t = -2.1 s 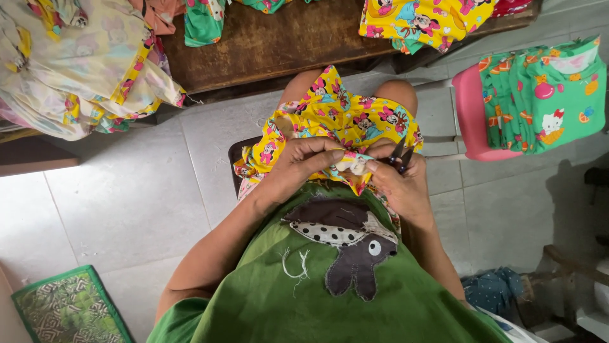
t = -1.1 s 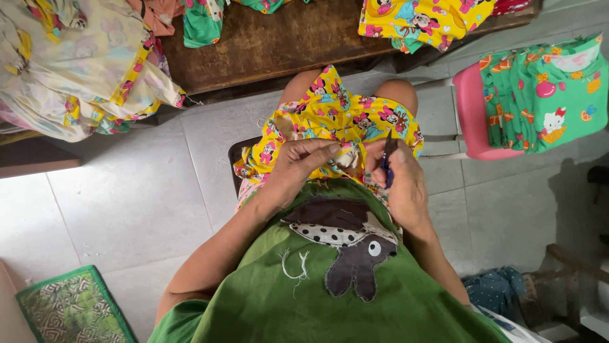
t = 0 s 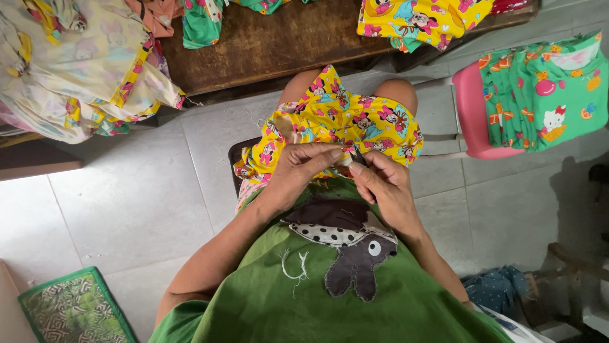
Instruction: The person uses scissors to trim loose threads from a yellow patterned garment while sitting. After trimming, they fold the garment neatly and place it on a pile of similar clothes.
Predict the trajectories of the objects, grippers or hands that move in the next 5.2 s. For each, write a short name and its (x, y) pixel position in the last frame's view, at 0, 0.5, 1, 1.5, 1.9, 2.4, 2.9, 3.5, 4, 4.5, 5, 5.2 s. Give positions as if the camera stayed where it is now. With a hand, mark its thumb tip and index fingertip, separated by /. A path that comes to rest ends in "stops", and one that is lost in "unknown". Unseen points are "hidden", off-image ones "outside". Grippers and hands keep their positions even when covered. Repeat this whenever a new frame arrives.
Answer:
yellow Minnie Mouse print shirt: (328, 124) (330, 124) (329, 124) (325, 132) (323, 129) (325, 129) (301, 154) (315, 142) (339, 191) (360, 180) (362, 177) (334, 175)
dark thread snip scissors: (360, 159) (381, 155) (412, 141) (438, 129) (400, 124) (393, 148) (388, 178) (601, 173) (422, 178) (455, 148) (463, 173) (416, 233)
left hand: (338, 154)/(346, 147) (338, 156)/(347, 152) (338, 156)/(348, 153) (252, 87)/(266, 79) (251, 98)/(266, 92) (316, 154)/(320, 98) (285, 118)/(302, 106) outside (388, 197)/(399, 178) (352, 175)/(362, 175) (343, 163)/(351, 159) (328, 131)/(331, 137)
right hand: (355, 166)/(356, 177) (360, 165)/(361, 150) (382, 144)/(389, 144) (421, 125)/(422, 128) (379, 131)/(396, 126) (366, 157)/(372, 150) (358, 203)/(354, 180) (545, 192)/(539, 169) (379, 196)/(392, 166) (418, 151)/(415, 152) (414, 175)/(420, 169) (375, 215)/(372, 216)

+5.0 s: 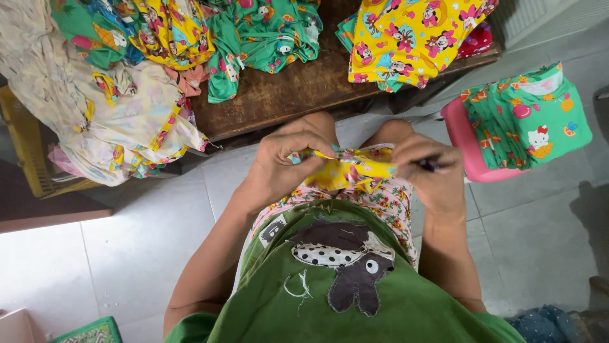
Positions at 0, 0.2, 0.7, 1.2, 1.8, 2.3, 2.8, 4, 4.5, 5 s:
yellow Minnie Mouse print shirt: (347, 171) (325, 169) (328, 163) (328, 160) (320, 160) (320, 158) (320, 155) (322, 154) (325, 153) (325, 159)
dark thread snip scissors: (428, 163) (392, 207) (351, 197) (342, 191) (332, 216) (327, 215) (360, 178) (354, 183) (399, 154) (356, 170)
left hand: (331, 159)/(335, 154) (319, 139)/(321, 142) (317, 143)/(319, 139) (327, 155)/(317, 136) (335, 188)/(332, 185) (339, 179)/(337, 180) (327, 170)/(326, 162) (332, 174)/(332, 160) (338, 172)/(339, 154) (325, 157)/(331, 146)
right hand: (390, 169)/(395, 164) (359, 197)/(355, 197) (331, 194)/(332, 192) (328, 188)/(329, 189) (323, 218)/(315, 213) (321, 218)/(313, 210) (349, 181)/(353, 185) (347, 190)/(351, 194) (395, 145)/(388, 145) (343, 178)/(348, 174)

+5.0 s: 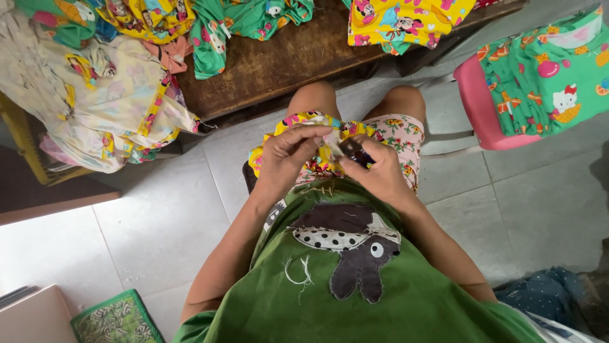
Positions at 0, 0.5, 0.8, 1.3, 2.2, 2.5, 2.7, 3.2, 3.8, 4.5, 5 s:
yellow Minnie Mouse print shirt: (319, 143) (293, 159) (258, 148) (352, 233) (319, 161) (329, 170) (336, 203) (327, 155) (318, 128) (324, 126) (313, 122)
dark thread snip scissors: (354, 152) (357, 154) (487, 127) (476, 108) (532, 112) (503, 108) (432, 116) (392, 95) (362, 112) (362, 117) (382, 108)
left hand: (318, 141)/(324, 128) (240, 117)/(267, 103) unknown
right hand: (340, 162)/(345, 157) (337, 171)/(349, 160) (441, 157)/(461, 137) (406, 189)/(416, 151) (465, 159)/(471, 142) (450, 157)/(449, 136) (402, 162)/(401, 146) (377, 126)/(372, 116) (358, 120)/(359, 118) (361, 121)/(361, 134) (356, 137)/(352, 109)

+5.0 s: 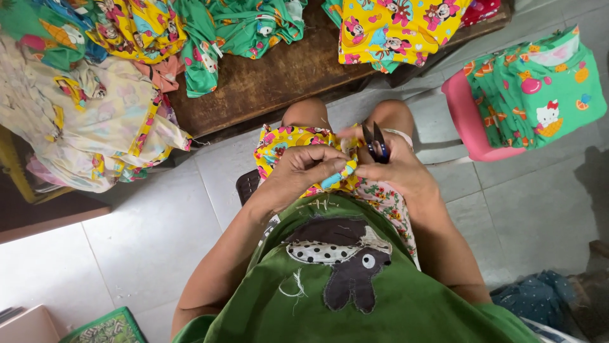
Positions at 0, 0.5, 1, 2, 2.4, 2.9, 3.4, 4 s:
yellow Minnie Mouse print shirt: (309, 157) (314, 154) (314, 155) (264, 104) (298, 106) (399, 84) (377, 136) (310, 142)
dark thread snip scissors: (375, 143) (405, 177) (395, 172) (370, 59) (393, 39) (556, 84) (523, 155) (312, 72)
left hand: (342, 163)/(352, 159) (325, 172)/(331, 178) (321, 182)/(323, 183) (273, 72)/(279, 64) (285, 39)/(279, 36) (274, 128)/(274, 121) (299, 148)/(299, 151) (240, 169)/(248, 168)
right hand: (351, 170)/(346, 143) (370, 161)/(377, 158) (364, 169)/(375, 160) (341, 83)/(345, 61) (350, 60)/(366, 72) (584, 8)/(574, 49) (531, 120)/(538, 122) (310, 83)/(312, 65)

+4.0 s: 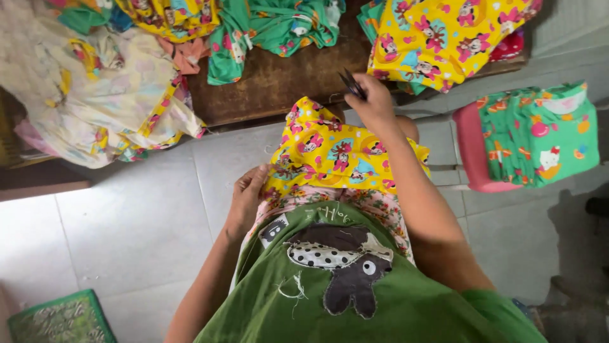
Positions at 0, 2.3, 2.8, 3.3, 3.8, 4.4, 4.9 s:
yellow Minnie Mouse print shirt: (341, 154) outside hidden (520, 213) (464, 194) (564, 229) (545, 235)

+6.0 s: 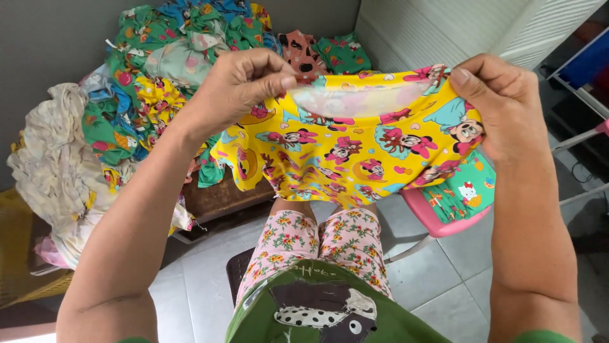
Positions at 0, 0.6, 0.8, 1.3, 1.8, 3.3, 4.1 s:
yellow Minnie Mouse print shirt: (347, 143) (357, 154) (354, 158) (359, 151) (349, 167) (303, 141) (305, 146)
left hand: (294, 84)/(292, 83) (301, 95)/(290, 102) (297, 91)/(290, 100) (292, 92)/(289, 101) (285, 111)/(280, 116) (313, 91)/(306, 89) unknown
right hand: (450, 76)/(449, 84) (467, 70)/(469, 84) (453, 96)/(455, 87) (451, 79)/(446, 96) (425, 94)/(429, 117) (326, 189)/(321, 174) (396, 152)/(394, 137)

